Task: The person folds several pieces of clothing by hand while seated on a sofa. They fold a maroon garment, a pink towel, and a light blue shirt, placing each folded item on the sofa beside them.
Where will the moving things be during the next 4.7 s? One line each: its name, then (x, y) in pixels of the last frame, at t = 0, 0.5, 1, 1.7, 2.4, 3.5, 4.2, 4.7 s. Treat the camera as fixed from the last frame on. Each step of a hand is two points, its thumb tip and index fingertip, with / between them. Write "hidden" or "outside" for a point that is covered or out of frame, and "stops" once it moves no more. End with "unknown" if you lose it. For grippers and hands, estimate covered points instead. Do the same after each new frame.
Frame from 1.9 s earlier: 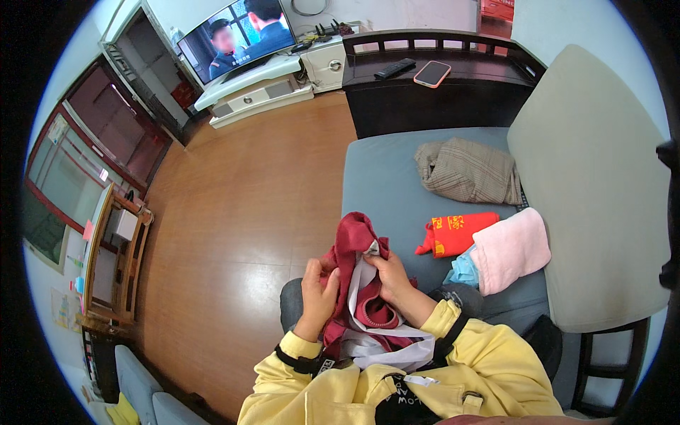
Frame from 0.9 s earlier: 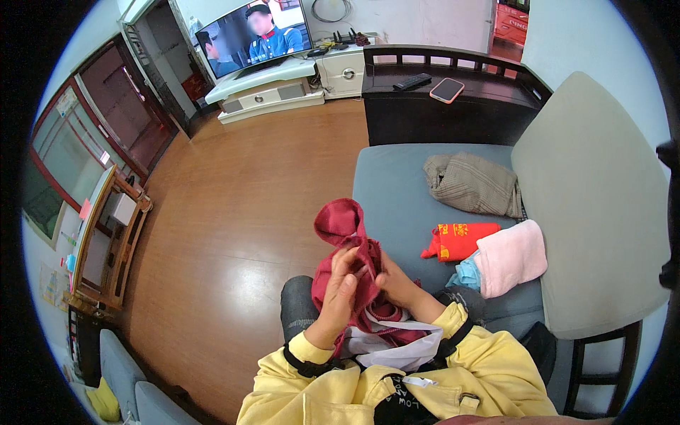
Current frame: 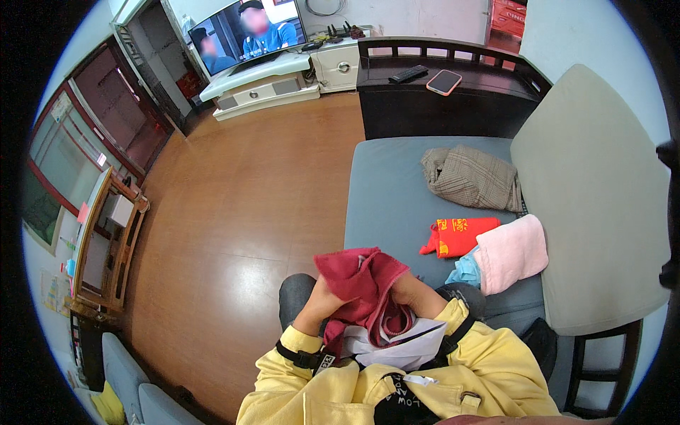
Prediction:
maroon jacket with grey lining: (367, 297) (364, 285) (360, 293) (312, 258) (186, 201) (322, 260) (300, 237) (308, 261)
left hand: (362, 285)/(360, 264) (326, 262)/(333, 259) (347, 286)/(350, 267) (250, 223)/(255, 204) (125, 163)/(125, 152) (285, 247)/(306, 228) (270, 266)/(291, 236) (280, 301)/(299, 250)
right hand: (368, 264)/(353, 261) (385, 242)/(368, 238) (372, 260)/(356, 258) (341, 244)/(342, 200) (334, 251)/(315, 228) (334, 293)/(324, 196) (352, 206)/(353, 191) (321, 257)/(307, 235)

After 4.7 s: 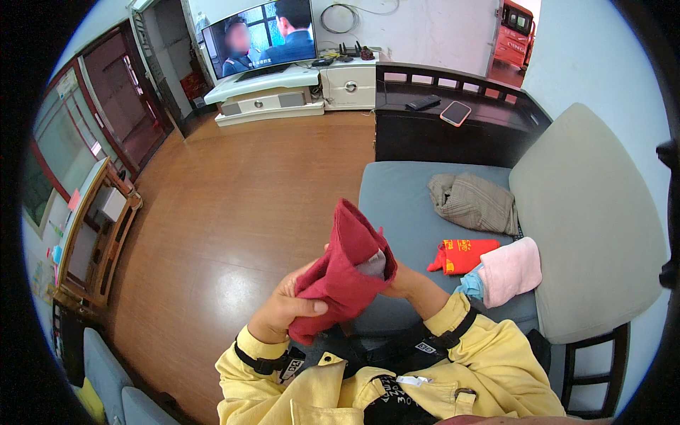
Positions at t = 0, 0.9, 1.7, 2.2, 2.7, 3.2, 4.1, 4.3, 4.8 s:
maroon jacket with grey lining: (345, 271) (393, 257) (412, 239) (414, 236) (411, 240) (412, 242) (407, 233) (427, 228) (482, 253)
left hand: (325, 308)/(340, 260) (355, 322)/(357, 282) (359, 300)/(363, 292) (318, 264)/(327, 256) (358, 300)/(342, 278) (365, 300)/(360, 294) (267, 271)/(267, 268) (247, 266)/(249, 264) (281, 272)/(286, 274)
right hand: (357, 268)/(336, 248) (439, 226)/(418, 201) (459, 209)/(458, 191) (464, 217)/(460, 200) (462, 219)/(461, 199) (464, 219)/(461, 200) (473, 216)/(466, 191) (511, 211)/(504, 181) (611, 239)/(613, 200)

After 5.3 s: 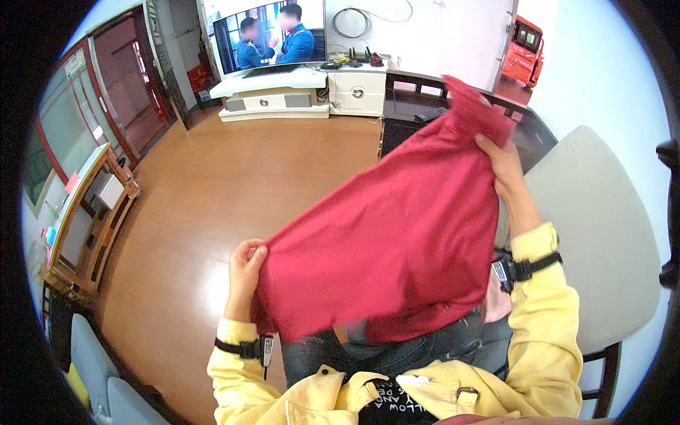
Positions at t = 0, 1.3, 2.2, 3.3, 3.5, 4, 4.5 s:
maroon jacket with grey lining: (388, 239) (430, 304) (419, 300) (471, 268) (470, 284) (456, 293) (456, 292)
left hand: (263, 245)/(264, 248) (277, 332)/(279, 327) (269, 329)/(271, 327) (530, 277)/(535, 271) (521, 313)/(524, 309) (449, 330)/(468, 315) (433, 305)/(441, 288)
right hand: (485, 136)/(482, 124) (512, 355)/(511, 355) (440, 346)/(442, 320) (478, 303)/(498, 280) (516, 303)/(525, 288) (502, 335)/(504, 329) (501, 329)/(508, 328)

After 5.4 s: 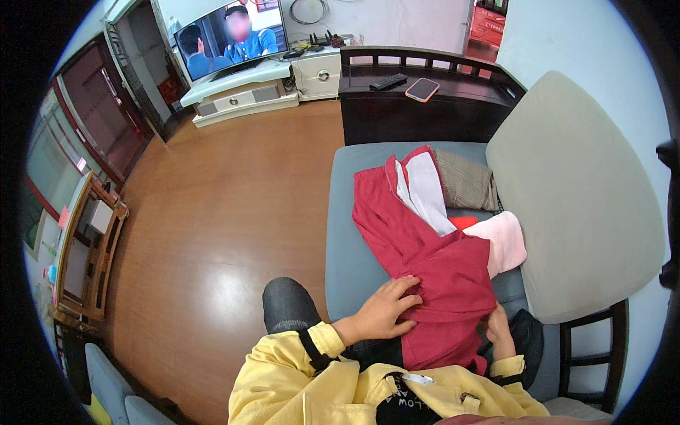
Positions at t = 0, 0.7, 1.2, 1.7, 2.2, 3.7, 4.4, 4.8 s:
maroon jacket with grey lining: (430, 260) (426, 256) (423, 256) (411, 240) (412, 242) (411, 239) (411, 280) (409, 283)
left hand: (411, 321)/(421, 299) (436, 331)/(458, 299) (450, 315)/(465, 286) (423, 291)/(437, 278) (412, 317)/(425, 299) (397, 323)/(428, 292) (377, 348)/(414, 342) (369, 327)/(400, 323)
right hand: (486, 300)/(479, 294) (469, 339)/(463, 322) (493, 351)/(475, 324) (448, 289)/(439, 259) (443, 291)/(438, 275) (489, 278)/(476, 272) (494, 317)/(482, 310) (462, 323)/(452, 283)

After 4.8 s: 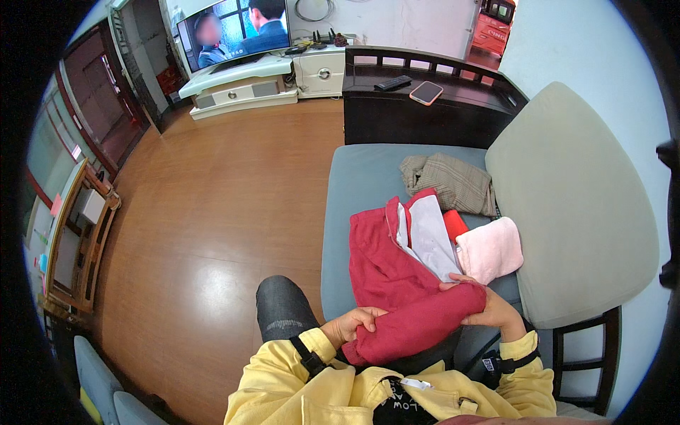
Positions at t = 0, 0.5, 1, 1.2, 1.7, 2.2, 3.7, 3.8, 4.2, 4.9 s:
maroon jacket with grey lining: (409, 285) (414, 295) (411, 280) (412, 280) (412, 281) (416, 281) (401, 245) (403, 244) (409, 252) (416, 248)
left hand: (367, 328)/(398, 324) (378, 310)/(394, 297) (428, 345)/(449, 303) (429, 347)/(450, 302) (419, 348)/(445, 303) (420, 353)/(446, 312) (370, 279)/(384, 239) (371, 278)/(385, 238) (374, 270)/(375, 237) (386, 275)/(392, 260)
right hand: (461, 326)/(452, 286) (467, 291)/(458, 283) (457, 282)/(450, 274) (464, 281)/(453, 275) (468, 281)/(461, 261) (469, 280)/(461, 259) unknown

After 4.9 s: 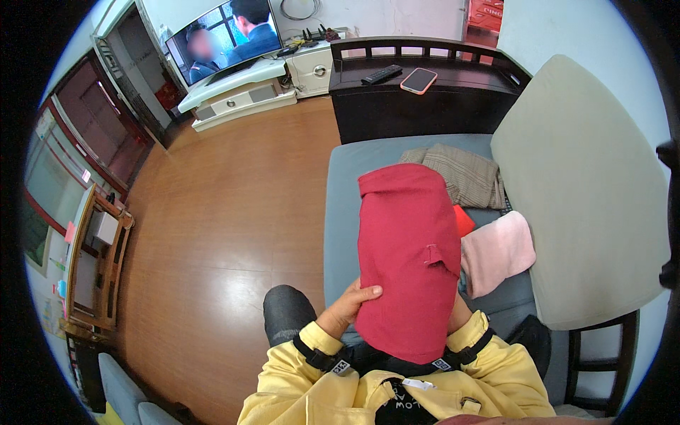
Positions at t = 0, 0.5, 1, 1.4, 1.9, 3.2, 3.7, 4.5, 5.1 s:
maroon jacket with grey lining: (407, 260) (405, 189) (396, 190) stops
left hand: (380, 287)/(390, 268) (375, 203)/(384, 183) (382, 229)/(370, 214) (392, 266)/(384, 243) (390, 301)/(389, 277) (377, 324)/(376, 297) (377, 316)/(381, 292) (374, 314)/(383, 289) (306, 268)/(320, 264)

